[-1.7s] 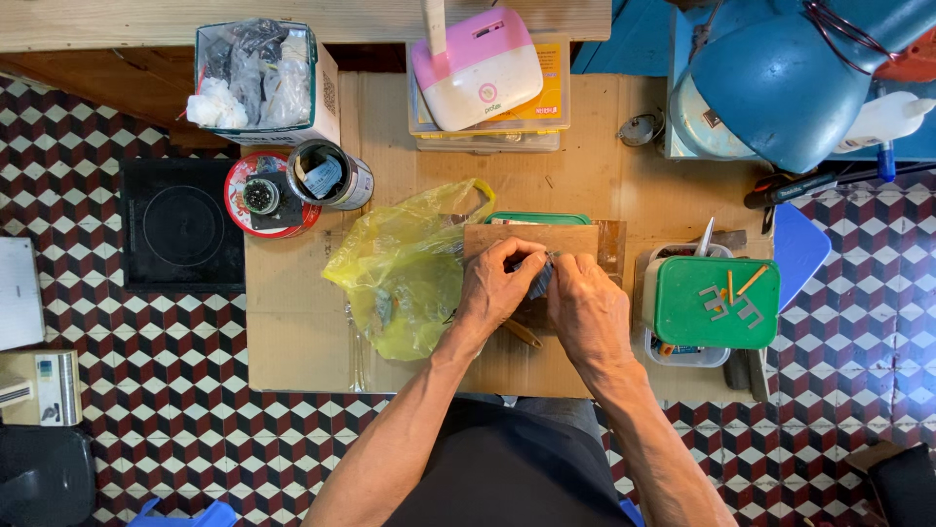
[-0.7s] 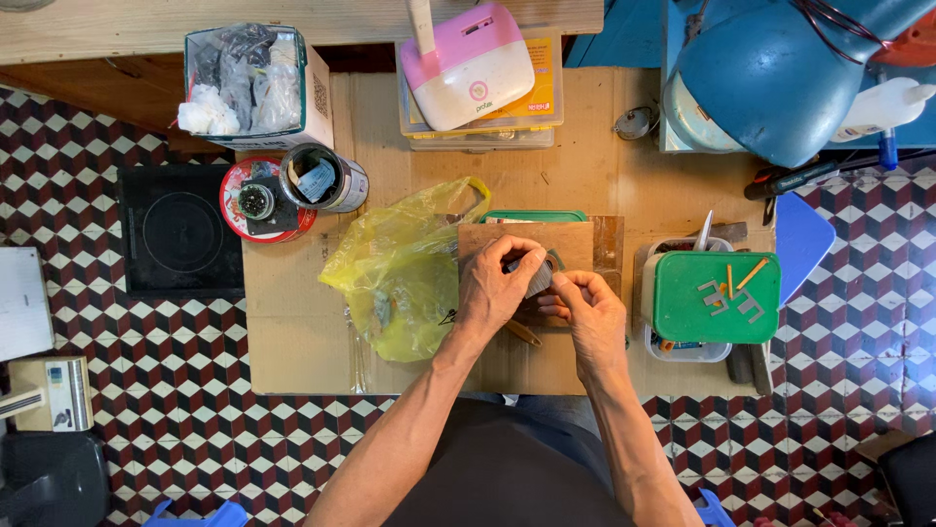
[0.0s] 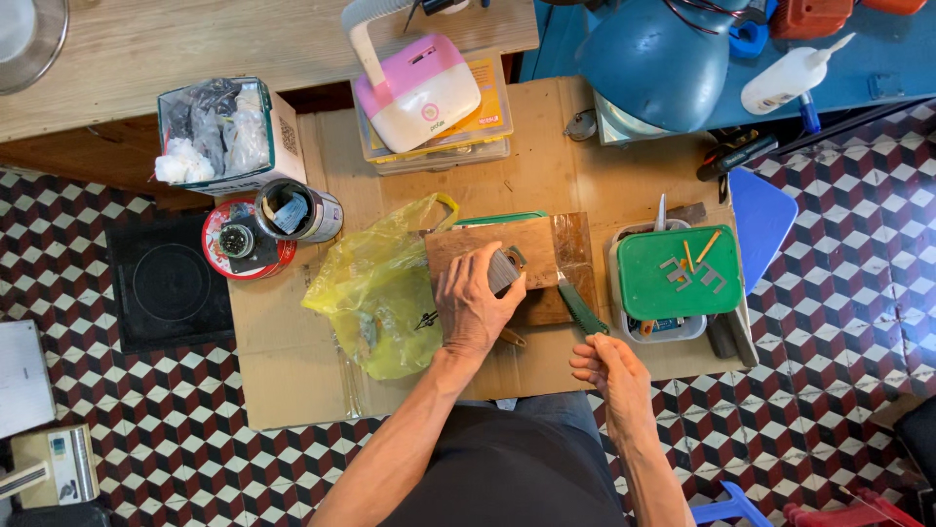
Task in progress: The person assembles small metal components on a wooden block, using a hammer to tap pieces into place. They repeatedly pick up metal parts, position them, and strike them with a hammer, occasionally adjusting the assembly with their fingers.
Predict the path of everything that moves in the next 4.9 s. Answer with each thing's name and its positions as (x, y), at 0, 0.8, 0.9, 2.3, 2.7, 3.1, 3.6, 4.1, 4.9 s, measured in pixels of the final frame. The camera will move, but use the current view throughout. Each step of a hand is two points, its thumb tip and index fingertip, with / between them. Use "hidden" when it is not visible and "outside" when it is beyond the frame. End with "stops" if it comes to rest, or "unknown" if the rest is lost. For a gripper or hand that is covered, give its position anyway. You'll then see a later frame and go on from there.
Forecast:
E-shaped metal lamination: (712, 278) (712, 278) (712, 278) (703, 275) (631, 276) (535, 270) (525, 261) (518, 257) hidden
right hand: (605, 341)/(589, 341) (706, 300)/(717, 292) (707, 294)/(728, 277) (707, 290)/(704, 279) (637, 284)/(634, 272) (537, 270)/(538, 262) (530, 271)/(536, 262) (523, 276)/(527, 269) (519, 276)/(526, 274)

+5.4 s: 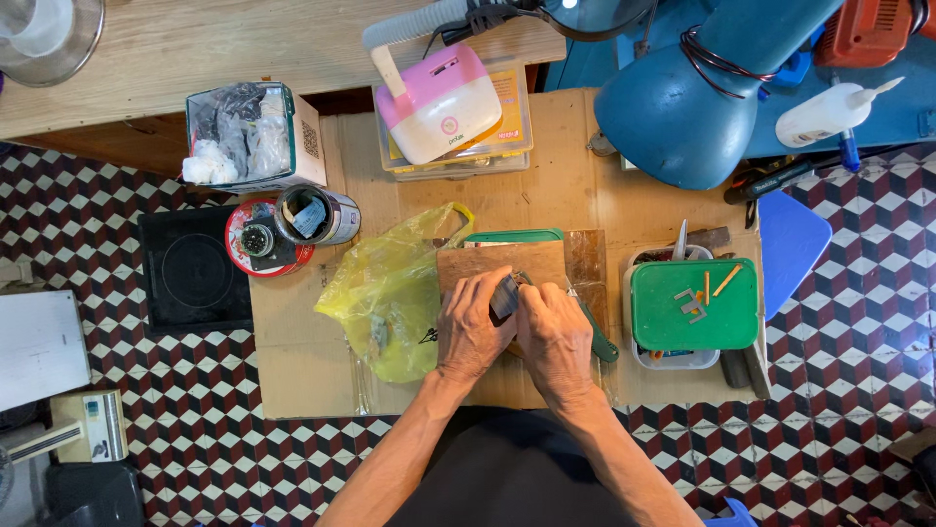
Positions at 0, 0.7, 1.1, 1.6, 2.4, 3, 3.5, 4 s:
small transformer with laminated core and wires: (506, 297) (507, 296) (508, 296) (527, 282) (570, 307) (506, 295) (365, 321) (318, 399)
left hand: (522, 306)/(505, 267) (520, 311)/(504, 269) (517, 312)/(504, 268) (525, 276)/(529, 264) (566, 302)/(569, 284) (502, 292)/(504, 276) (350, 318)/(356, 307) (305, 398)/(317, 387)
right hand: (520, 305)/(525, 300) (522, 289)/(536, 297) (524, 287)/(537, 299) (642, 351)/(630, 354) (623, 357)/(609, 359) (637, 355)/(623, 355) (617, 259)/(598, 254) (540, 311)/(560, 279)

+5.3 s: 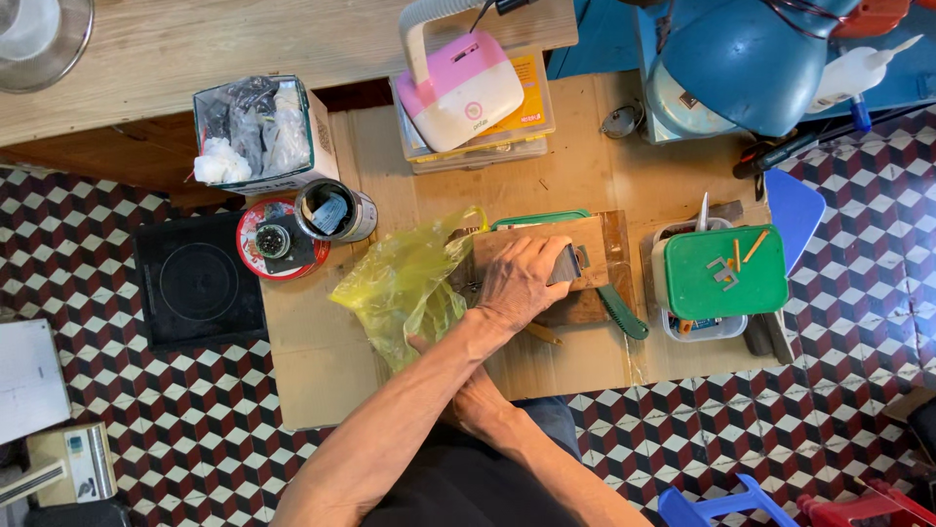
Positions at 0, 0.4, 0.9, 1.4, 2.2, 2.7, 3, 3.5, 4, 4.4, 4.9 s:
yellow plastic bag: (405, 285) (410, 285) (398, 329) (408, 328) (413, 312) (420, 314) (414, 329) (419, 328) (422, 323) (432, 323) (433, 319)
bunch of small metal laminations: hidden hidden (396, 330) (396, 330) hidden hidden hidden (415, 354) hidden hidden hidden
left hand: (562, 282)/(564, 241) (435, 312)/(388, 275) (320, 351)/(313, 319) (320, 330)/(320, 290) (322, 322)/(313, 285) (332, 313)/(325, 282) (331, 303)/(334, 269) (330, 302)/(330, 270) (329, 320)/(332, 276) (342, 307)/(346, 272) (338, 311)/(343, 268)
right hand: (424, 393)/(418, 343) (420, 392)/(411, 377) (428, 381)/(440, 351) (407, 399)/(384, 362) (418, 323)/(413, 304) (430, 315)/(436, 315) (407, 396)/(388, 377) (421, 371)/(425, 363) (448, 329)/(445, 333) (441, 324)/(447, 309) (443, 321)/(443, 304)

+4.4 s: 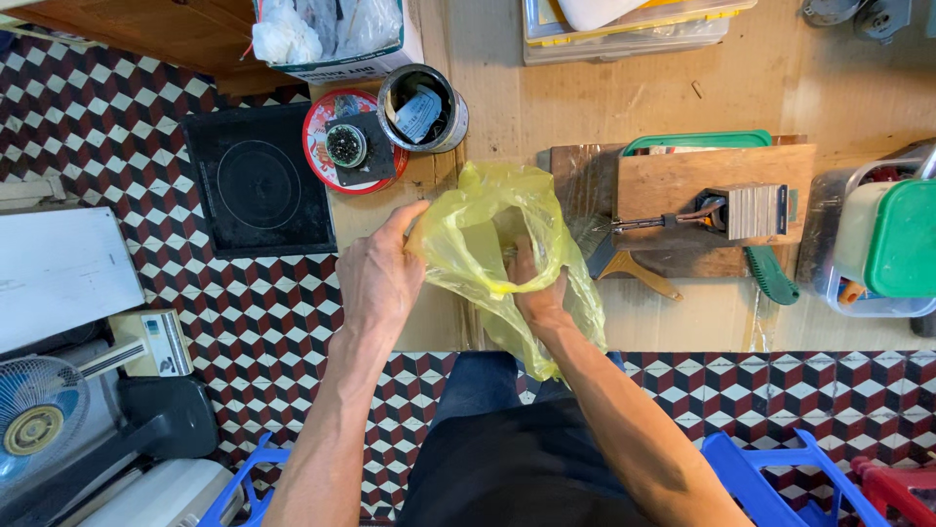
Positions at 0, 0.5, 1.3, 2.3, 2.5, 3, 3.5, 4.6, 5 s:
yellow plastic bag: (505, 259) (504, 253) (502, 245) (583, 126) stops
left hand: (414, 242)/(420, 200) (411, 248)/(419, 196) (436, 189)/(436, 146) (563, 166)/(504, 52) (675, 263)/(640, 178) outside outside outside outside
right hand: (512, 260)/(521, 243) (513, 255)/(515, 235) (468, 321)/(461, 296) outside outside outside outside outside outside

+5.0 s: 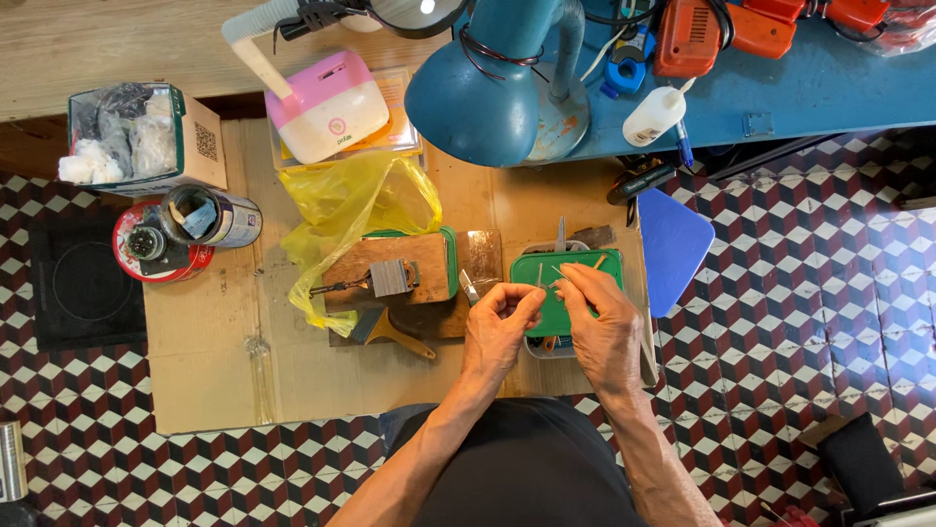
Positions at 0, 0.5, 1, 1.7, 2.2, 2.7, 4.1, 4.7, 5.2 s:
bunch of small metal laminations: (540, 278) (541, 286) (544, 297) stops
E-shaped metal lamination: (559, 271) (558, 270) (536, 277) (446, 239) hidden hidden (410, 285) (406, 290) (403, 288)
left hand: (539, 296)/(537, 295) (542, 306)/(535, 302) (538, 330)/(525, 303) (416, 258)/(402, 222) (447, 195)/(464, 193) (449, 200)/(467, 200) (387, 303)/(384, 260) (387, 292)/(385, 262) (391, 290)/(388, 265)
right hand: (565, 286)/(564, 265) (564, 283)/(563, 267) (543, 288)/(541, 272) (454, 258)/(457, 243) (457, 204)/(459, 192) (461, 203)/(458, 197) (415, 296)/(418, 293) (411, 301)/(415, 293) (407, 297)/(411, 295)

